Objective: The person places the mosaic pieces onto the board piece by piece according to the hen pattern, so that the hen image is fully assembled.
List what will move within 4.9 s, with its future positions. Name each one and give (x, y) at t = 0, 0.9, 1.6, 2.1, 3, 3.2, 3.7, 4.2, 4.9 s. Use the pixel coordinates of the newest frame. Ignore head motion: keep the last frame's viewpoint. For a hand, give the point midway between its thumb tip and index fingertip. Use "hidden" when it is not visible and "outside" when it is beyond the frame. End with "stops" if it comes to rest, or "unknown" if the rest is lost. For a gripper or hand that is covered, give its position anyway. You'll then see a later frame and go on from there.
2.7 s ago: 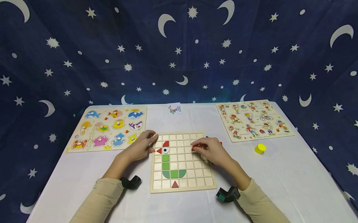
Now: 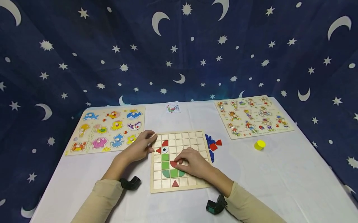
red square mosaic piece: (213, 147) (213, 147) (213, 148) (212, 147) (212, 146) (206, 149) (186, 163) (182, 163) (181, 164)
right hand: (174, 166) (213, 148) (215, 148) (215, 148) (215, 148) (209, 151) (189, 164) (184, 165) (183, 166)

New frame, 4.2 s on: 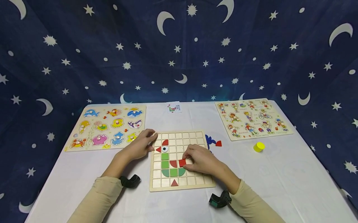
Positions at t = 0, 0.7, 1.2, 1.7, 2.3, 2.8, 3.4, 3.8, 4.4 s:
right hand: (184, 165) (183, 165) (183, 165) (181, 163) (176, 168) (203, 144) (221, 146) (221, 146) (219, 143)

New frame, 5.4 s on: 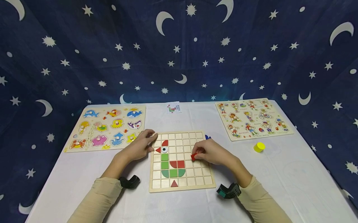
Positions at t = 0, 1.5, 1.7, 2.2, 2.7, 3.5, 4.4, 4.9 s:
red quarter-circle mosaic piece: (194, 156) (188, 163) stops
blue semicircle mosaic piece: hidden hidden hidden hidden hidden (211, 149) (211, 150) (203, 149)
right hand: (195, 158) (190, 165) (191, 165) (190, 165) (190, 159) (214, 157) (212, 153) (204, 151)

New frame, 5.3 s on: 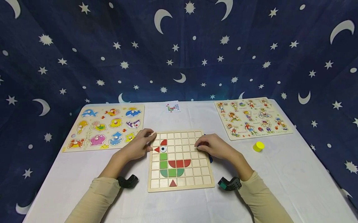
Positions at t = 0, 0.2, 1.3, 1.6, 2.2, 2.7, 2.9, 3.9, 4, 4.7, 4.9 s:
blue semicircle mosaic piece: (197, 147) (196, 147) (187, 157) stops
blue semicircle mosaic piece: (212, 141) (212, 141) (212, 141) (212, 141) (212, 141) (212, 141) (212, 141) (215, 143) (216, 144) (198, 144) (196, 146)
right hand: (198, 148) (196, 149) (187, 157) (187, 158) (191, 152) (215, 140) (214, 142) (217, 145) (217, 145) (199, 145) (197, 145)

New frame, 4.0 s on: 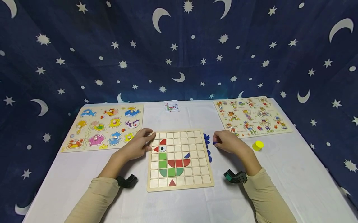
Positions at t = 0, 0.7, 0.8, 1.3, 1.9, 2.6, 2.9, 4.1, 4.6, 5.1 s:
blue semicircle mosaic piece: (215, 143) (197, 143) (195, 145) (193, 148) stops
blue semicircle mosaic piece: (208, 138) (208, 138) (208, 138) (208, 138) (208, 138) (208, 138) (208, 138) (208, 138) (201, 145) (200, 147)
right hand: (216, 144) (198, 145) (196, 145) (194, 147) (194, 148) (196, 145) (211, 135) (212, 139) (203, 146) (202, 149)

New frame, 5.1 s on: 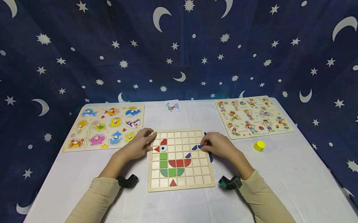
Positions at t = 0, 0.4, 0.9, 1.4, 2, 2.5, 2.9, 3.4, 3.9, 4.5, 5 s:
blue semicircle mosaic piece: (206, 135) (206, 135) (206, 135) (206, 135) (207, 135) (209, 136) (211, 136) (204, 139) (196, 149) (196, 155) (195, 155)
right hand: (203, 149) (202, 149) (203, 149) (208, 137) (208, 136) (209, 137) (212, 137) (205, 139) (198, 150) (197, 154) (197, 155)

